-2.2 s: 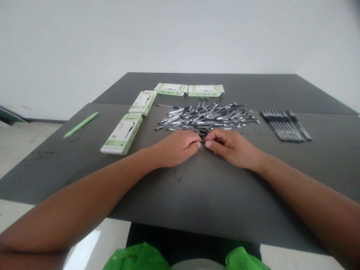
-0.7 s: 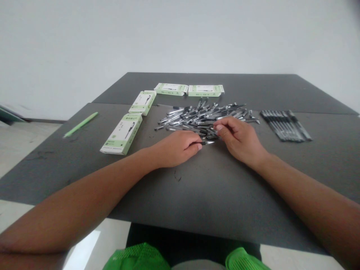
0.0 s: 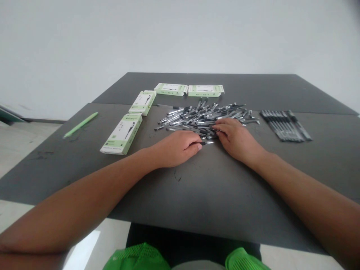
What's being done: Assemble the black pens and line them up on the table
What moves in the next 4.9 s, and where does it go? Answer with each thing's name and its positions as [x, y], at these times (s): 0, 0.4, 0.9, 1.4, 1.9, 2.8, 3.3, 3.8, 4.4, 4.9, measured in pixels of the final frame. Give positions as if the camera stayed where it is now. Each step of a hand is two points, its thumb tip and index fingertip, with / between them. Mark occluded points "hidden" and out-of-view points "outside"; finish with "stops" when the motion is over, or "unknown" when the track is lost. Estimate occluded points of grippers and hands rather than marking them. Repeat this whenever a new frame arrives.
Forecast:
black pen: [202, 143] [202, 142] [202, 142] [202, 143] [203, 143] [202, 143] [202, 142] [202, 141] [199, 134] [200, 136]
thin pen refill: hidden hidden hidden hidden [216, 123] [218, 120] [216, 123] [215, 122] [213, 121] [209, 131]
left hand: [202, 147]/[200, 151] [202, 146]/[200, 150] [202, 146]/[200, 150] [202, 146]/[200, 150] [203, 146]/[200, 151] [202, 146]/[199, 151] [202, 146]/[200, 151] [202, 145]/[199, 150] [197, 138]/[200, 138] [198, 140]/[206, 133]
right hand: [218, 132]/[209, 130] [217, 132]/[210, 135] [217, 131]/[211, 134] [217, 129]/[210, 129] [220, 125]/[213, 125] [224, 120]/[220, 120] [215, 123]/[222, 123] [215, 123]/[219, 121] [218, 117]/[215, 123] [213, 126]/[209, 130]

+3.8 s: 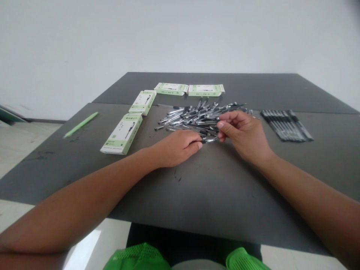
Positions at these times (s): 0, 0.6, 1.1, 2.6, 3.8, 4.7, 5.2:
thin pen refill: [216, 121] [213, 121] [210, 130] hidden hidden hidden hidden
left hand: [202, 144]/[200, 150] [198, 138]/[201, 138] [198, 140]/[207, 132] [201, 143]/[202, 146] [199, 141]/[203, 144] [199, 140]/[201, 145] [200, 141]/[200, 146]
right hand: [215, 122]/[220, 120] [219, 116]/[216, 122] [213, 125]/[210, 129] [208, 137]/[207, 138] [208, 135]/[206, 140] [206, 139]/[206, 140] [206, 138]/[207, 143]

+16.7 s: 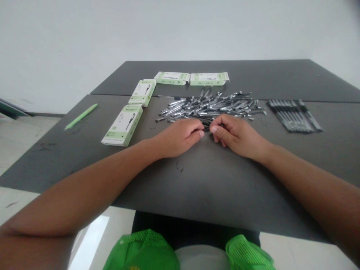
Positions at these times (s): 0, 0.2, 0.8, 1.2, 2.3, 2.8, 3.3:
right hand: [210, 128]/[213, 133] [210, 130]/[211, 131] [210, 131]/[210, 128] [209, 133]/[210, 127] [210, 142]/[208, 125] [209, 143]/[208, 127] [210, 132]/[208, 133]

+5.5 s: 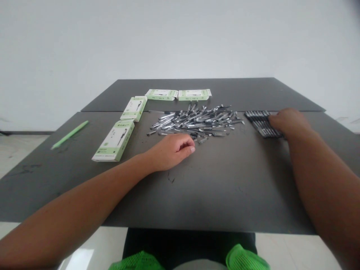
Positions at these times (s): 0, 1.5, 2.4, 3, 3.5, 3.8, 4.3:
left hand: [194, 149]/[192, 150] [189, 143]/[188, 145] [189, 143]/[188, 145] [189, 144]/[188, 145] [187, 141]/[188, 142] [182, 136]/[184, 135] [181, 140]/[184, 137]
right hand: [270, 118]/[276, 120] [214, 130]/[207, 127] [217, 128]/[209, 127] [214, 129]/[206, 129] stops

